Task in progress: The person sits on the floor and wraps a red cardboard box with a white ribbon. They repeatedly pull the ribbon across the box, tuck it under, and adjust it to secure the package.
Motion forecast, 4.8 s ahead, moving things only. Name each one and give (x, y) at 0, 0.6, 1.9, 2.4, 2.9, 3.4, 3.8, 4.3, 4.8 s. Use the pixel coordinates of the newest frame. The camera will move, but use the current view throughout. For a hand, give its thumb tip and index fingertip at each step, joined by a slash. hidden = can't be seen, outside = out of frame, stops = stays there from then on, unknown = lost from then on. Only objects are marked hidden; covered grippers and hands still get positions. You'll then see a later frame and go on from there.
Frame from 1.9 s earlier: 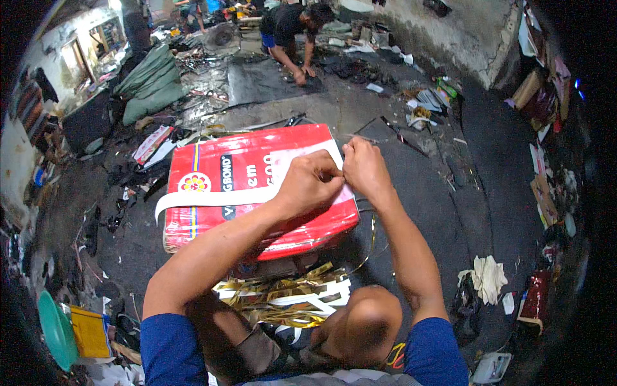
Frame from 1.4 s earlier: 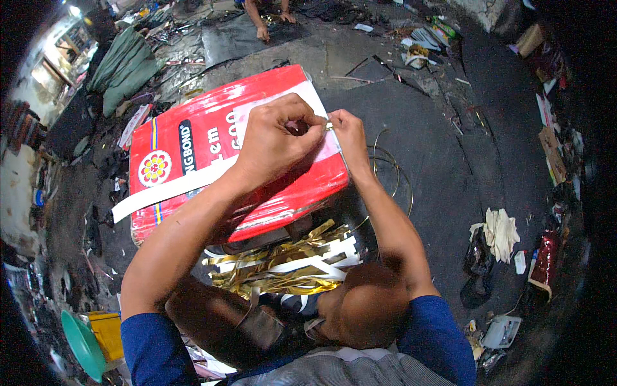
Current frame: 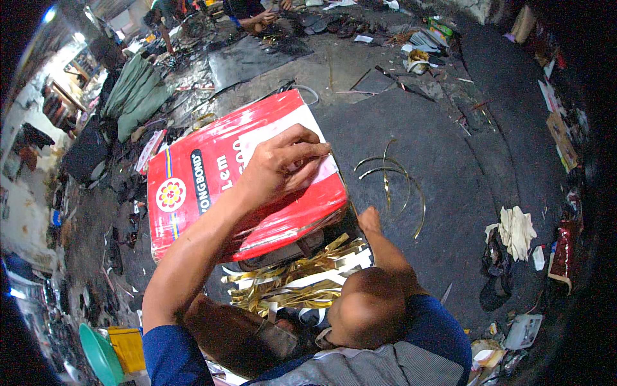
gold and white ribbon strip: (348, 196) (406, 187) hidden hidden hidden hidden hidden hidden hidden
gold and white ribbon strip: hidden hidden (307, 284) (185, 285) (204, 190) (207, 189) (205, 191) (207, 188) (214, 186)
left hand: (319, 160)/(326, 149) (322, 168)/(327, 144) (307, 308)/(316, 255) (171, 258)/(160, 237) (127, 223)/(124, 215) (307, 153)/(300, 143) (305, 160)/(300, 151) (305, 155)/(298, 153) (299, 149)/(298, 146)
right hand: (360, 214)/(366, 213) (407, 196)/(413, 200) (322, 276)/(320, 272) (331, 199)/(339, 183) (307, 153)/(309, 148) (320, 147)/(317, 136) (322, 156)/(318, 147) (320, 147)/(321, 139) (318, 127)/(328, 134)

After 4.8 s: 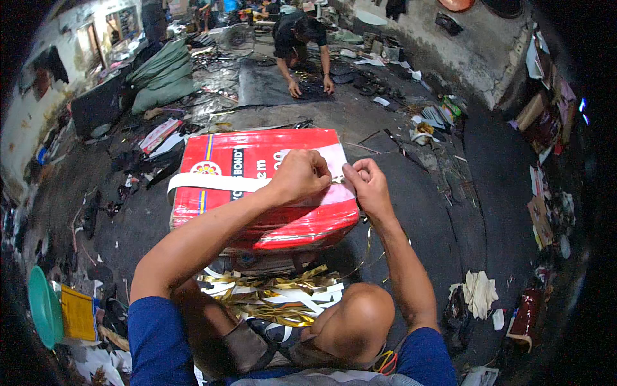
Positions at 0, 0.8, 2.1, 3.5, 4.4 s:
gold and white ribbon strip: (243, 183) (264, 183) (340, 218) (357, 230) (352, 226)
left hand: (325, 178)/(324, 175) (349, 179)/(345, 179) (339, 180)/(338, 179) (258, 253)/(254, 262) (328, 245)/(327, 253)
right hand: (345, 165)/(349, 173) (360, 151)/(357, 171) (330, 243)/(333, 245) (459, 177)/(459, 181) (457, 140)/(458, 143)

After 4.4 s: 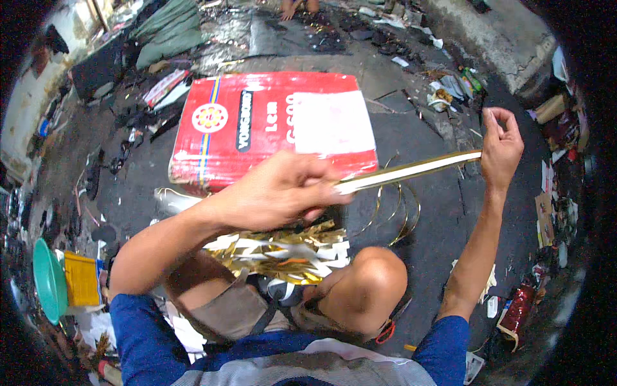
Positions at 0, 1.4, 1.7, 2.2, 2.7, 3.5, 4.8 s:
gold and white ribbon strip: (371, 179) (388, 186) (391, 191) (396, 200) stops
gold and white ribbon strip: hidden hidden hidden hidden (324, 197) (241, 132) (244, 126)
left hand: (343, 199)/(341, 208) (361, 170)/(372, 121) (364, 162)/(368, 112) (352, 166)/(368, 132) (293, 222)/(288, 228) (341, 136)/(341, 117) (345, 138)/(344, 126)
right hand: (483, 108)/(483, 111) (386, 135)/(372, 129) (398, 160)/(415, 157) (301, 246)/(304, 241) (396, 162)/(383, 155) (348, 132)/(352, 119) (359, 140)/(359, 126)

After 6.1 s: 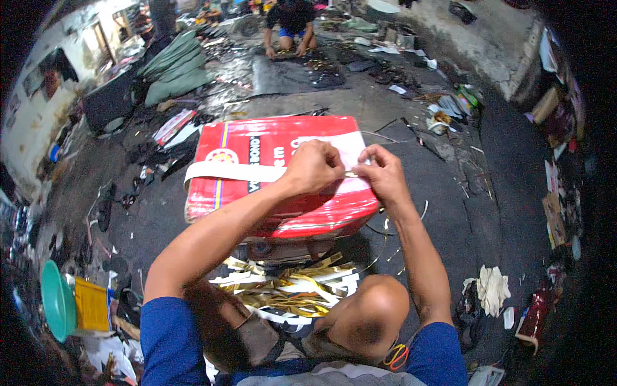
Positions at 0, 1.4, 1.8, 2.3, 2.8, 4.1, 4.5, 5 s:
gold and white ribbon strip: (258, 174) (271, 177) (354, 167) (345, 205) (344, 214) (397, 222) (388, 229) hidden
left hand: (343, 171)/(338, 169) (360, 165)/(356, 165) (362, 166)/(360, 165) (361, 166)/(359, 166) (346, 176)/(356, 172) (361, 198)/(371, 166) (360, 206)/(364, 149) (350, 276)/(361, 244)
right hand: (356, 169)/(362, 163) (360, 162)/(357, 171) (351, 201)/(348, 204) (347, 226)/(347, 230) (346, 239)/(347, 241) (399, 236)/(405, 240) (396, 244)/(402, 246) (335, 284)/(333, 280)

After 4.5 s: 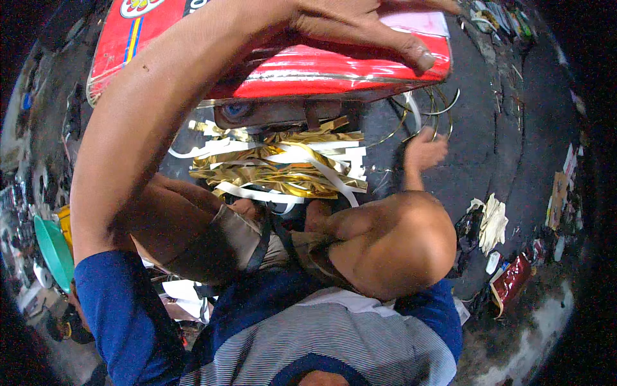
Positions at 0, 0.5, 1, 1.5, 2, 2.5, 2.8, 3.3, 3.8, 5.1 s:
gold and white ribbon strip: hidden (382, 207) hidden hidden (91, 6) hidden hidden outside outside outside
left hand: (413, 70)/outside (375, 191)/(410, 143) (273, 255)/(287, 218) (287, 222)/(301, 107) (92, 32)/(80, 17) outside (384, 7)/outside outside outside (423, 3)/(414, 2)
right hand: (420, 131)/(425, 136) (342, 177)/(339, 168) unknown

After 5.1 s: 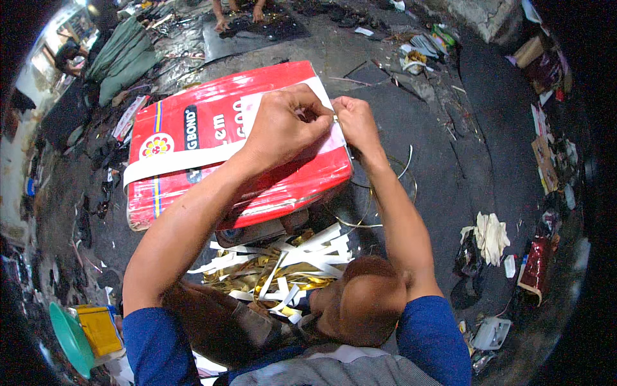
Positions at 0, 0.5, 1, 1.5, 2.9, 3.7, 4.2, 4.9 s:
gold and white ribbon strip: (222, 153) (312, 127) (344, 161) (357, 176) (386, 186) hidden hidden hidden
gold and white ribbon strip: hidden hidden hidden hidden hidden (294, 300) (186, 157) (199, 153)
left hand: (325, 115)/(320, 117) (325, 115)/(318, 116) (325, 120)/(321, 122) (323, 130)/(336, 122) (333, 170)/(354, 133) (285, 307)/(289, 289) (122, 155)/(117, 141) (302, 133)/(300, 125)
right hand: (328, 100)/(327, 111) (326, 147)/(323, 154) (332, 189)/(333, 191) (347, 195)/(349, 198) (317, 267)/(315, 259) (344, 289)/(356, 247) (316, 121)/(315, 105) (320, 133)/(319, 120)

